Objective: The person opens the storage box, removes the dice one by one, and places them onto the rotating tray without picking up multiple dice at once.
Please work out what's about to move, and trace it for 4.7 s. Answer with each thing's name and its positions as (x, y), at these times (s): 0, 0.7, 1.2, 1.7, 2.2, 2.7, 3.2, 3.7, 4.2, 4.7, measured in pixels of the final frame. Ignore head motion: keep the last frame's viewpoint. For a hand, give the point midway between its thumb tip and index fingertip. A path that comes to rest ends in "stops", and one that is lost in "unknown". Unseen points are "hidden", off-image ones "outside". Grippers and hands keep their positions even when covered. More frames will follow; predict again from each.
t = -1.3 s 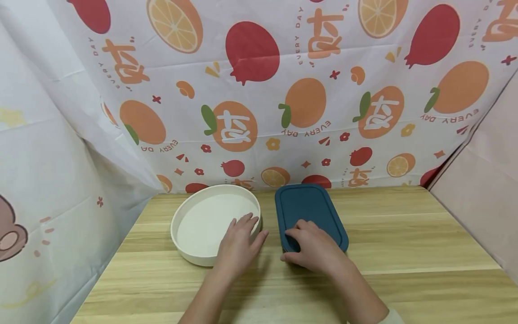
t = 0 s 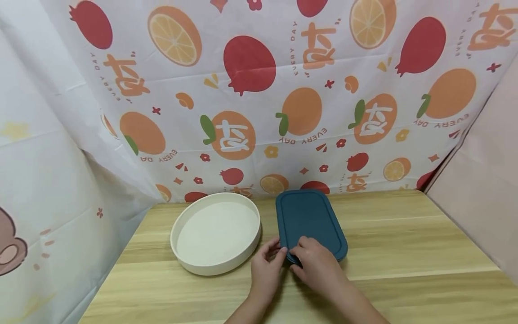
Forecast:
dark teal box lid: (311, 224) (310, 225) (311, 224) (311, 224) (313, 219) (321, 199) (358, 196) (369, 210) (369, 222) (368, 223)
left hand: (270, 243) (270, 243) (269, 242) (268, 241) (276, 248) (290, 266) stops
right hand: (278, 264) (280, 262) (278, 260) (277, 259) (284, 250) (317, 218) (378, 201) (395, 218) (397, 239) (396, 242)

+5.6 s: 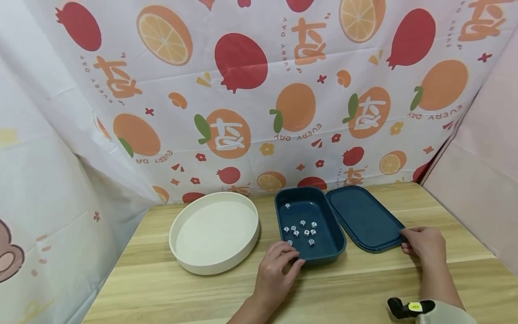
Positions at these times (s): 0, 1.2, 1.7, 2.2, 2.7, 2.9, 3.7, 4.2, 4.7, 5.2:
left hand: (288, 260) (173, 245) (176, 259) (179, 262) (184, 266) (183, 267) unknown
right hand: (393, 233) (341, 208) (294, 211) (270, 233) (272, 240) (271, 240) (273, 245) stops

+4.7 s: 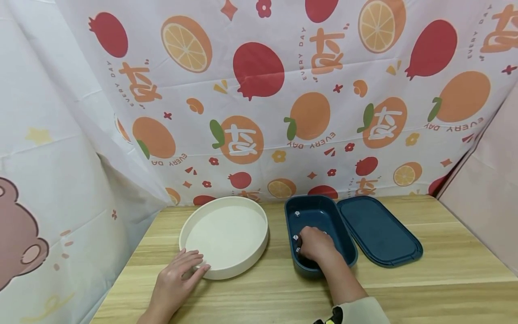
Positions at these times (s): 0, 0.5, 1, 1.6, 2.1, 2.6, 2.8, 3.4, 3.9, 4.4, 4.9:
small white die: (298, 249) (299, 247) (298, 236) (295, 219) (277, 222) (257, 237) (252, 240) (237, 250) (228, 247) (229, 253) (229, 255)
right hand: (285, 251) (285, 249) (283, 240) (281, 220) (263, 223) (242, 238) (237, 241) (222, 251) (212, 247) (212, 256) (215, 258)

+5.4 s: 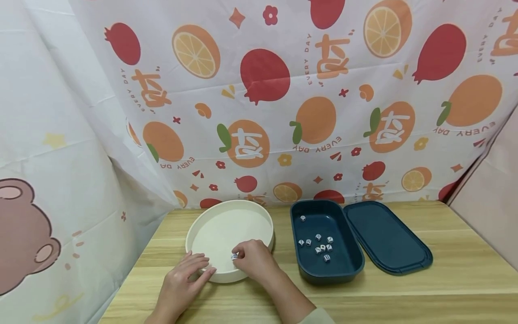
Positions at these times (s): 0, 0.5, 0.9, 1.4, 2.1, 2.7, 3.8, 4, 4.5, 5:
right hand: (220, 260) (220, 259) (220, 258) (221, 257) (226, 246) (275, 223) (286, 244) stops

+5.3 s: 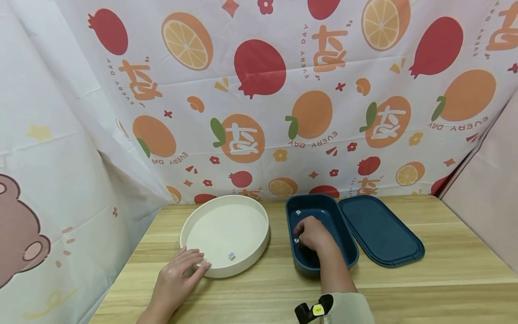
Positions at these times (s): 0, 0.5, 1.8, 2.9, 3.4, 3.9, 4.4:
small white die: hidden hidden (291, 218) (255, 225) (243, 238) (241, 250) (240, 252)
right hand: (284, 239) (282, 236) (273, 219) (236, 227) (225, 242) (223, 254) (222, 257)

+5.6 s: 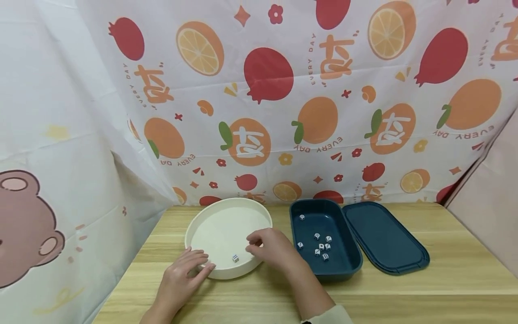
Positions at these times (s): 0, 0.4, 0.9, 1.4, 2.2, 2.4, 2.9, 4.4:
small white die: (300, 245) (300, 245) (300, 245) (300, 245) (300, 245) (300, 245) (300, 245) (296, 228)
right hand: (232, 246) (264, 231) (283, 236) (284, 246) (286, 251) (287, 251) (287, 252) (283, 232)

